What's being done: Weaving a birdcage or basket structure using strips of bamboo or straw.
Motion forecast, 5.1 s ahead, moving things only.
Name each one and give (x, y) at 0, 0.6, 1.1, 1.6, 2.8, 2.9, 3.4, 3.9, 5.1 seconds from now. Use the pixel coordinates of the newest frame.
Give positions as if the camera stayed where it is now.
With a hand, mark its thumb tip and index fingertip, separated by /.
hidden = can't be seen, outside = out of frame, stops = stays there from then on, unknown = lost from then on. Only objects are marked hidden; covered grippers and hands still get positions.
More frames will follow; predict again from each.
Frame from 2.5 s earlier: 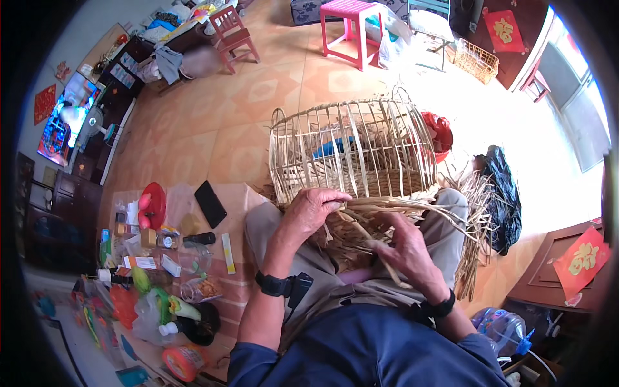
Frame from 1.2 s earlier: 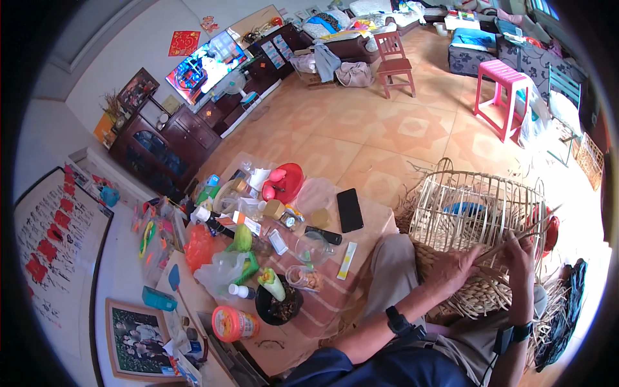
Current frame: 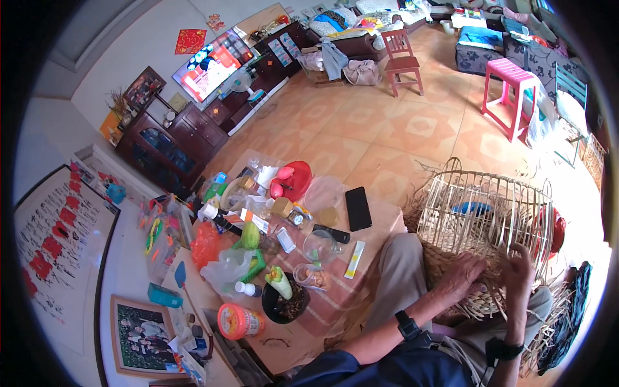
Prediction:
woven straw basket: (484, 235) (483, 236) (494, 238) (499, 241) (485, 237) (483, 238) (486, 238) (485, 238) (494, 238)
bunch of straw weaving strands: (493, 285) (490, 298) (493, 296) (488, 293) (503, 254) (491, 235) (493, 246) (499, 252) (496, 290)
left hand: (481, 287)/(488, 265) (486, 264)/(481, 262) (479, 253)/(486, 242) (483, 266)/(492, 259) (488, 279)/(495, 251) (486, 279)/(492, 254) (489, 283)/(490, 272) (488, 287)/(494, 264) (479, 264)/(495, 257)
right hand: (511, 261)/(516, 248) (496, 297)/(498, 296) (524, 304)/(513, 298) (484, 323)/(485, 327) (510, 239)/(511, 243) (504, 240)/(506, 242) (505, 252)/(505, 255) (507, 273)/(513, 268) (499, 304)/(494, 306)

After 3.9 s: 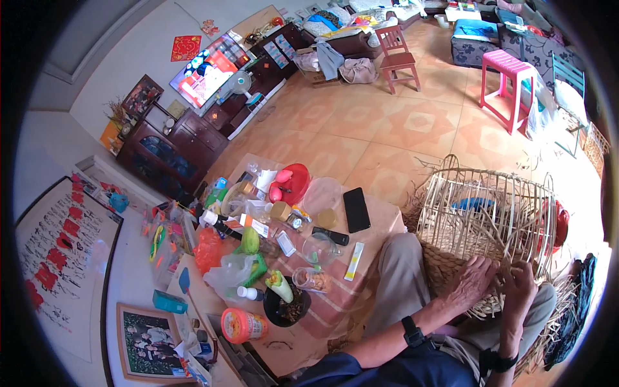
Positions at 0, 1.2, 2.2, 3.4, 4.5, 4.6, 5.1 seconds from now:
woven straw basket: (485, 235) (494, 236) (488, 235) (484, 237) (510, 238) (505, 236) (511, 236)
bunch of straw weaving strands: (499, 250) (496, 289) (517, 293) (506, 245) (510, 300) (503, 297) (489, 306)
left hand: (489, 285)/(495, 261) (478, 263)/(494, 255) (495, 285)/(502, 273) (494, 282)/(500, 268) (492, 268)/(499, 261) (487, 264)/(489, 259) (478, 255)/(477, 249)
right hand: (508, 271)/(514, 265) (500, 302)/(496, 304) (514, 297)/(503, 299) (509, 246)/(512, 251) (557, 295)/(550, 296) (567, 301)/(559, 302) (501, 364)/(500, 365)

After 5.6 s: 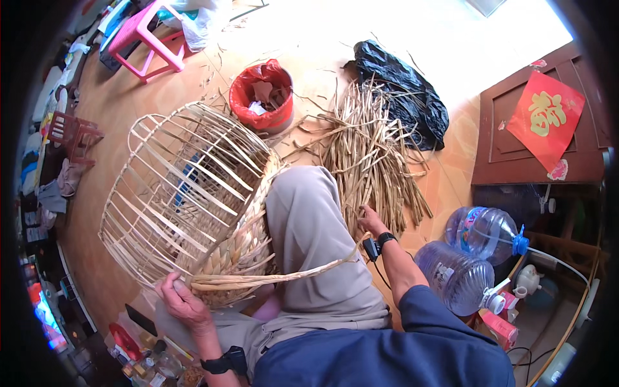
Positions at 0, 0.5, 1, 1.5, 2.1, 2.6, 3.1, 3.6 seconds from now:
woven straw basket: (191, 201) (180, 220) (166, 252) (163, 262) (167, 257) (160, 262) (168, 250) (155, 260)
bunch of straw weaving strands: (261, 280) (254, 267) (253, 269) (205, 258) (213, 254) (202, 260) (226, 271) (195, 257)
single straw strip: (360, 198) (384, 177) (253, 209) (191, 243) (201, 238) (189, 239) (231, 228) (228, 158)
left hand: (175, 282)/(175, 274) (190, 273)/(189, 264) (207, 264)/(200, 258) (183, 258)/(178, 256) (204, 258)/(200, 256) (194, 267)/(189, 258) (202, 267)/(202, 252) (206, 270)/(197, 262)
right hand: (359, 219)/(359, 206) (390, 189)/(388, 183) (273, 220)/(268, 215) (203, 240)/(205, 238) (218, 249)/(211, 243) (211, 253)/(200, 247) (256, 281)/(255, 271) (193, 247)/(182, 241)

